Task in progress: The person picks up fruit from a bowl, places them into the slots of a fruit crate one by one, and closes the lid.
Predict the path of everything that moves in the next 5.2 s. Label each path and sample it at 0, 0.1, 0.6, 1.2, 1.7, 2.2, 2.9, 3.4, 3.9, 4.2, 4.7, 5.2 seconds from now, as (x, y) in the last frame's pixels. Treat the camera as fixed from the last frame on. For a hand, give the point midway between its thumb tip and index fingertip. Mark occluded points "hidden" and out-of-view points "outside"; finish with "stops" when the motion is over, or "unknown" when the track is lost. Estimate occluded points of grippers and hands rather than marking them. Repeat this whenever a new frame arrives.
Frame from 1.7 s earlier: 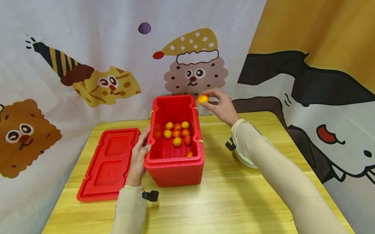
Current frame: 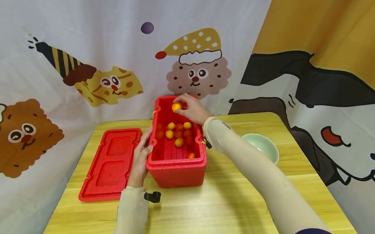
small orange-red fruit: (176, 107) (177, 107) (176, 122) stops
small yellow lemon: hidden (263, 158) (263, 158) (263, 158) (263, 158) (263, 158) (263, 158) (263, 158) (258, 157) (258, 157) (256, 154) (253, 142)
right hand: (175, 107) (175, 107) (180, 107) (194, 103) (223, 108) (243, 123) (253, 139) (253, 151) (257, 158) (256, 158) (255, 156) (251, 142)

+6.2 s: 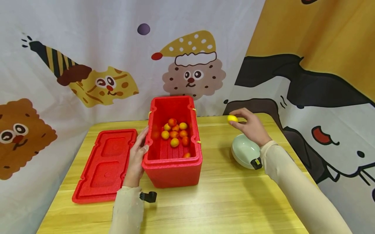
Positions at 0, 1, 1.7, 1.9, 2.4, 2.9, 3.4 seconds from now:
small yellow lemon: (233, 119) (200, 105) (180, 106) (178, 107) hidden hidden hidden
right hand: (231, 119) (199, 105) (177, 106) (175, 108) (176, 112) (177, 113) (197, 115)

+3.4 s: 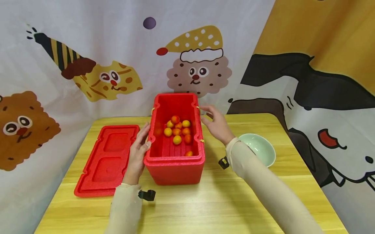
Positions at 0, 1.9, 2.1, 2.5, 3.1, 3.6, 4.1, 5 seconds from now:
red foam crate lid: (109, 159) (113, 157) (111, 160) (97, 159) (86, 134) (150, 103) (179, 108) (174, 60)
left hand: (149, 133) (87, 168) unknown
right hand: (201, 113) (134, 163) (134, 164) (123, 161) (123, 136) (183, 104) (208, 107) (219, 84)

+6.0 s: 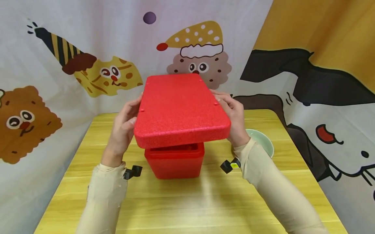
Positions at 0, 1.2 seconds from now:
red foam crate lid: (178, 105) (175, 115)
left hand: (139, 104) (150, 114)
right hand: (213, 97) (201, 112)

